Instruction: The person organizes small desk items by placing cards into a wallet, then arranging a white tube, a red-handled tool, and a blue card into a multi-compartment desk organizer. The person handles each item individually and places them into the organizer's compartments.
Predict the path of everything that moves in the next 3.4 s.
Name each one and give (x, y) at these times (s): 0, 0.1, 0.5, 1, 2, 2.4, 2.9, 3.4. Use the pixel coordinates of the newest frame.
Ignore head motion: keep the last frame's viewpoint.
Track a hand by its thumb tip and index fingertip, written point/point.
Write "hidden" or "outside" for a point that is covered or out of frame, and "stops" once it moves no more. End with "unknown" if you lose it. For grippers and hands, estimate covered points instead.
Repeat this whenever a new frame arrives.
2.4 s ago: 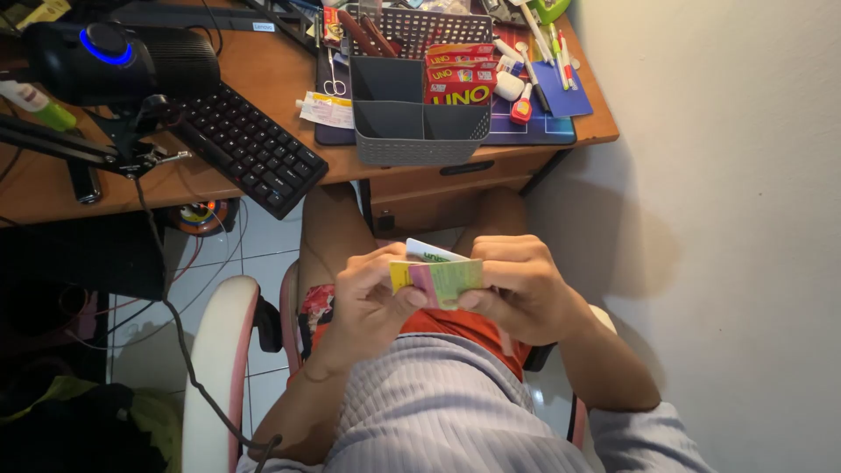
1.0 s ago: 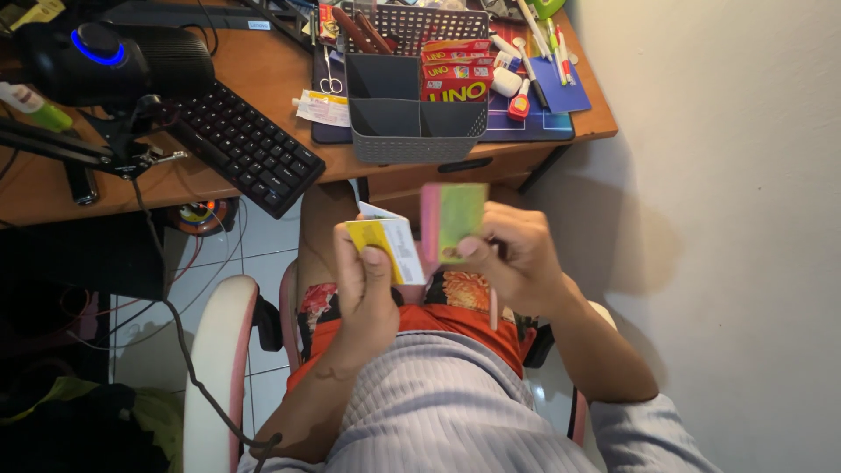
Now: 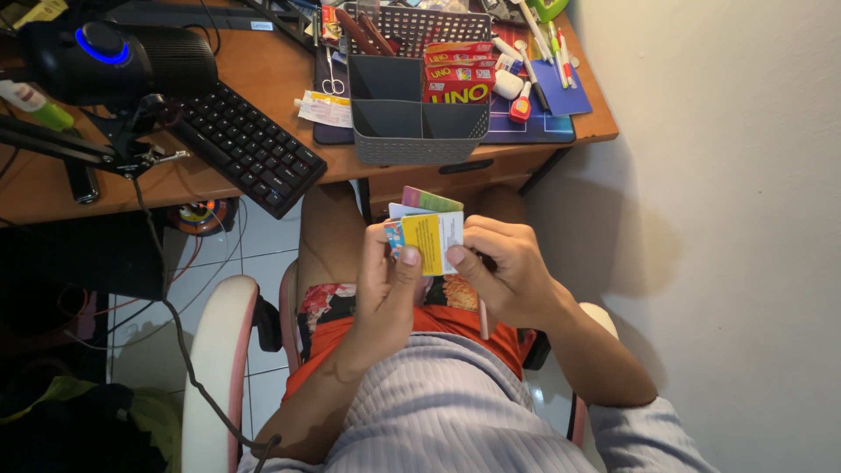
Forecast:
stack of plastic cards: (427, 239) (420, 235) (389, 231) (423, 243) (402, 232) (415, 243) (443, 279) (445, 285)
rose-gold card holder: (484, 318) (488, 312) (508, 296) (492, 316) (498, 301) (493, 320) hidden hidden
left hand: (409, 250)/(418, 233) (403, 247)/(409, 232) (375, 239)/(380, 232) (416, 243)/(419, 240) (401, 239)/(360, 206) (413, 246)/(409, 218) (434, 270)/(459, 242) (450, 280)/(448, 223)
right hand: (449, 249)/(460, 271) (460, 237)/(472, 261) (482, 215)/(493, 247) (454, 248)/(456, 276) (472, 223)/(473, 249) (445, 257)/(432, 255) (430, 329)/(440, 219) (445, 313)/(433, 232)

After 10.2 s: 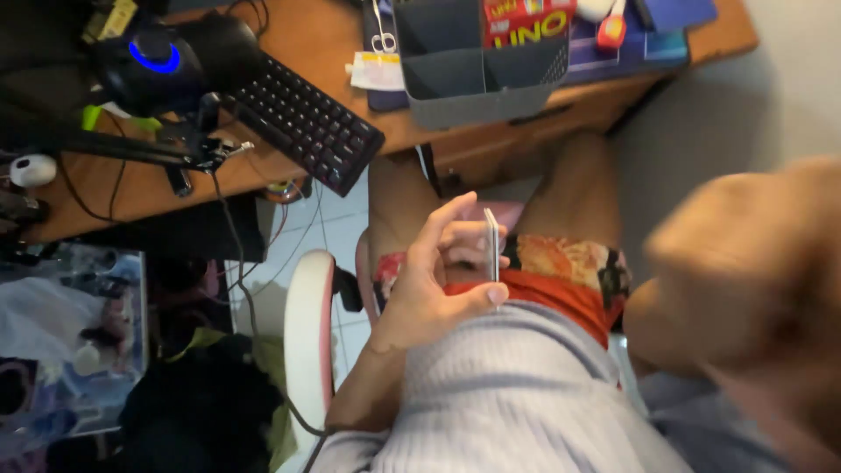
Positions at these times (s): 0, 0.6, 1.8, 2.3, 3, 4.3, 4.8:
stack of plastic cards: (494, 256) (514, 259) (489, 261) (494, 264) (469, 235) (463, 273) (473, 250)
rose-gold card holder: hidden (579, 319) (553, 208) (544, 223) (528, 219) (536, 230) (532, 223)
left hand: (505, 289)/(476, 198) (525, 284)/(499, 190) (523, 294)/(453, 289) (519, 287)/(483, 297) (499, 267)/(441, 245) (502, 295)/(421, 274) (500, 276)/(459, 238)
right hand: (731, 397)/(771, 362) (573, 232)/(581, 191) (595, 149)/(556, 179) (573, 165)/(537, 192) (543, 212)/(519, 200) (554, 222)/(536, 197) (545, 213)/(533, 193)

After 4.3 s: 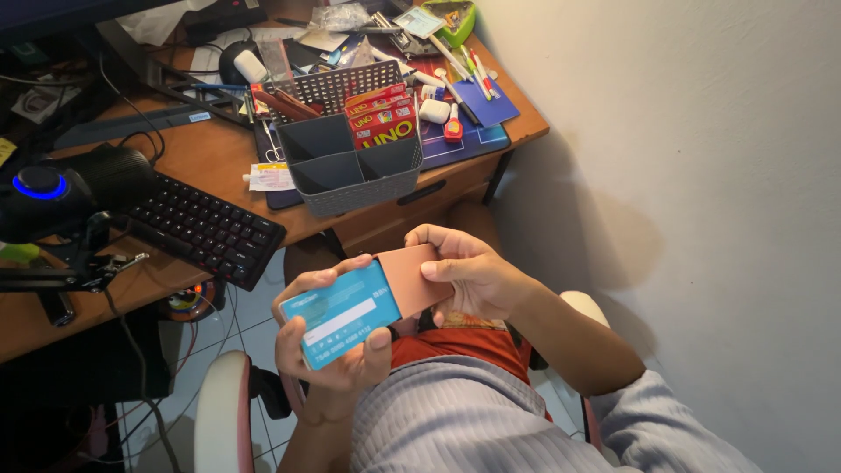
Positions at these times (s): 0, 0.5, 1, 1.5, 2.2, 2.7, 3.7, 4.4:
stack of plastic cards: (342, 315) (345, 294) (359, 293) (392, 277) hidden hidden hidden hidden
rose-gold card holder: (414, 279) (412, 274) (413, 278) (401, 275) (419, 292) (412, 285) (404, 121) (390, 126)
left hand: (381, 330)/(302, 320) (377, 314)/(326, 284) (386, 317)/(348, 272) (422, 300)/(376, 247) (423, 304)/(381, 250) (422, 303)/(411, 261) (385, 122)/(378, 112) (359, 128)/(378, 122)
right hand: (424, 269)/(410, 253) (418, 264)/(409, 250) (418, 268)/(407, 254) (418, 260)/(405, 228) (414, 308)/(399, 207) (411, 317)/(402, 205) (493, 145)/(457, 153) (438, 177)/(420, 187)

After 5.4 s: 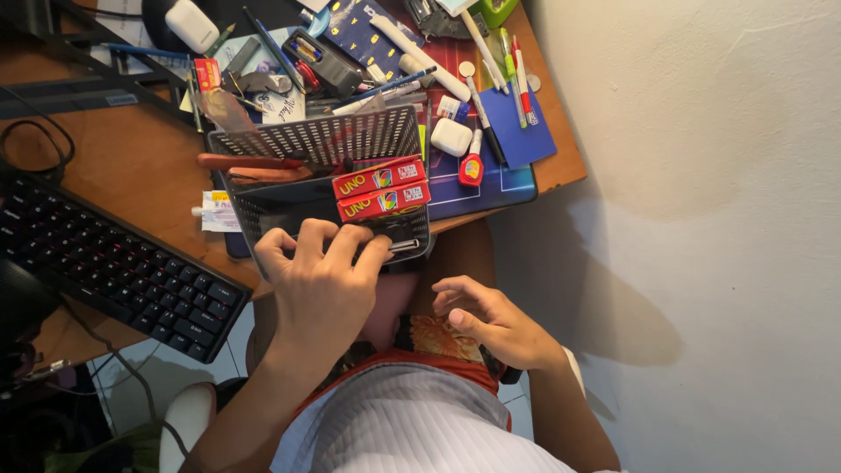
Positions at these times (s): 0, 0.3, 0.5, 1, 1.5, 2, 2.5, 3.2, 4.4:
rose-gold card holder: (402, 246) (402, 243) (403, 248) (399, 246) (404, 258) (412, 255) (405, 250) (391, 264) (391, 264)
red bottle with white cap: (470, 164) (470, 164) (470, 164) (470, 164) (470, 164) (471, 161) (491, 152) (452, 229) hidden
left hand: (366, 240)/(383, 252) (366, 240)/(381, 254) (369, 245)/(384, 257) (376, 247)/(375, 260) (368, 251)/(382, 263) (389, 251)/(391, 257) (387, 246)/(387, 254) (392, 286)/(382, 245) (324, 289)/(330, 285)
right hand: (451, 312)/(431, 293) (453, 312)/(433, 293) (451, 311)/(430, 292) (449, 314)/(430, 295) (445, 310)/(428, 289) (468, 167)/(490, 158) (486, 171)/(518, 136) (472, 235)/(484, 195) (357, 266)/(356, 267)

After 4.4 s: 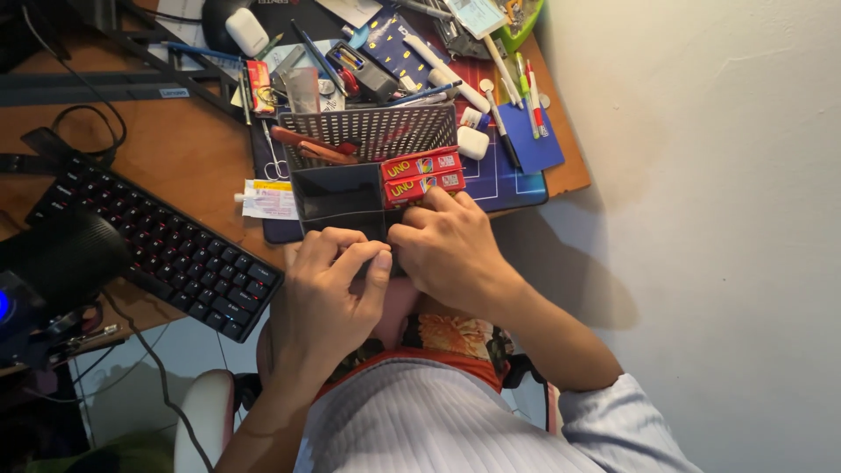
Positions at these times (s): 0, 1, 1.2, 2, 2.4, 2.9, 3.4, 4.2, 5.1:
white earbuds case: (472, 142) (472, 142) (472, 142) (471, 140) (499, 155) (435, 213) (435, 219) hidden hidden
small blue and white bottle: (474, 118) (474, 118) (474, 118) (474, 118) (474, 118) (474, 118) (472, 147) (416, 213) (405, 218)
left hand: (386, 254)/(387, 254) (443, 303)/(458, 277) (529, 344)/(516, 357) (416, 309)/(424, 306) (435, 255)/(419, 239) (420, 243)/(415, 242) (426, 247)/(416, 235) (400, 242)/(387, 246) (399, 235)/(395, 233)
right hand: (402, 244)/(402, 246) (395, 429)/(402, 322) (438, 443)/(444, 427) (467, 159)/(479, 130) (501, 165)/(503, 156) (431, 220)/(446, 210) (470, 161)/(478, 141) (415, 224)/(420, 207) (414, 249)/(425, 237)

